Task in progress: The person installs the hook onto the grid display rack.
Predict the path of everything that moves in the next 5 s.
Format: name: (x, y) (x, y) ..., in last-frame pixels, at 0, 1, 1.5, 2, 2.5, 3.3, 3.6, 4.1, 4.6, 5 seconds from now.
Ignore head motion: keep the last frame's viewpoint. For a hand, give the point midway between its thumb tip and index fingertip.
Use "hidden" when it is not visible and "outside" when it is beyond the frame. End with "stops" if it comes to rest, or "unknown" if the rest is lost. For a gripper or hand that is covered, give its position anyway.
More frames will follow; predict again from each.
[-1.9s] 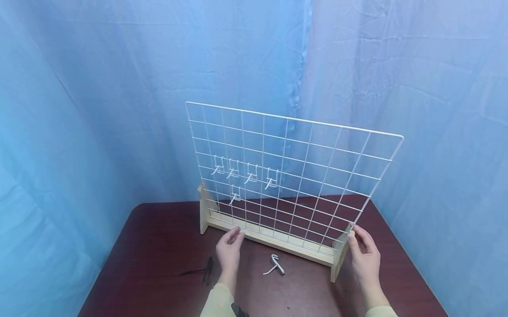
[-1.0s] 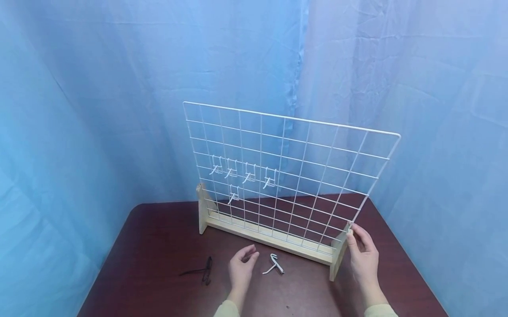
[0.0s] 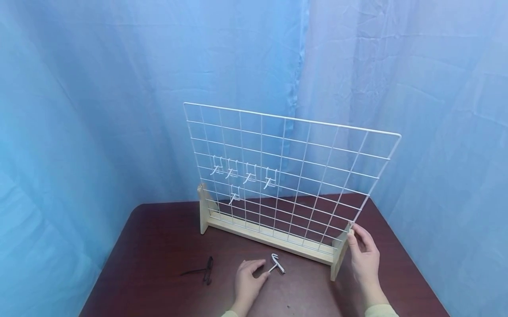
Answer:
white metal hook: (275, 265) (275, 265) (275, 265) (276, 265) (276, 266) (277, 264) (275, 262) (271, 267) (268, 261) (263, 249)
left hand: (271, 264) (274, 267) (274, 268) (272, 269) (271, 268) (274, 263) (274, 259) (273, 258) (269, 253) (261, 242)

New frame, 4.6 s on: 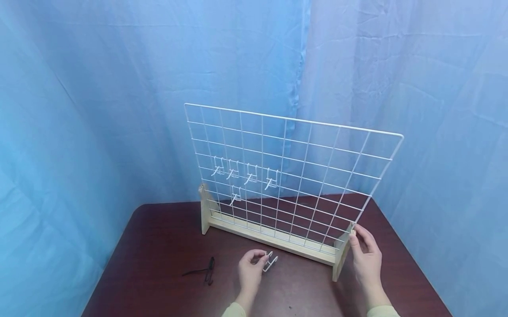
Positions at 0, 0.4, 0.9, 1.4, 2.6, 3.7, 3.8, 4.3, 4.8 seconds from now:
white metal hook: (270, 262) (264, 249) (256, 230) (252, 216) (249, 198) stops
left hand: (271, 253) (263, 243) (254, 226) (248, 213) (245, 197) (250, 205) (251, 206) (250, 212) (250, 227)

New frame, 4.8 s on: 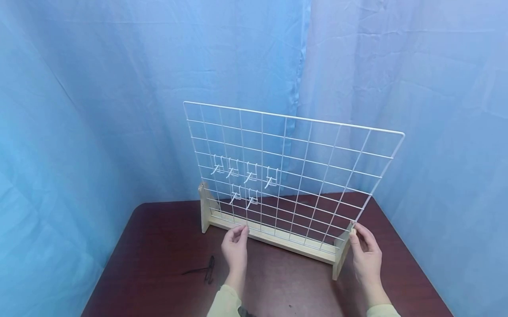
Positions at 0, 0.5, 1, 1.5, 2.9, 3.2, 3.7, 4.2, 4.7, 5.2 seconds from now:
left hand: (250, 226) (245, 234) (225, 237) (207, 251) (193, 265) (199, 265) stops

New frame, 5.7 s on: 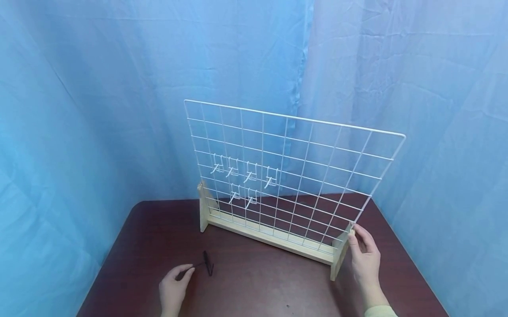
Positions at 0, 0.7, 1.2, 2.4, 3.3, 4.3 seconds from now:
black metal hook: (205, 263) (204, 262) (208, 256) (244, 232) (264, 214) (269, 202)
left hand: (197, 264) (199, 259) (203, 254) (239, 235) (259, 216) (265, 205)

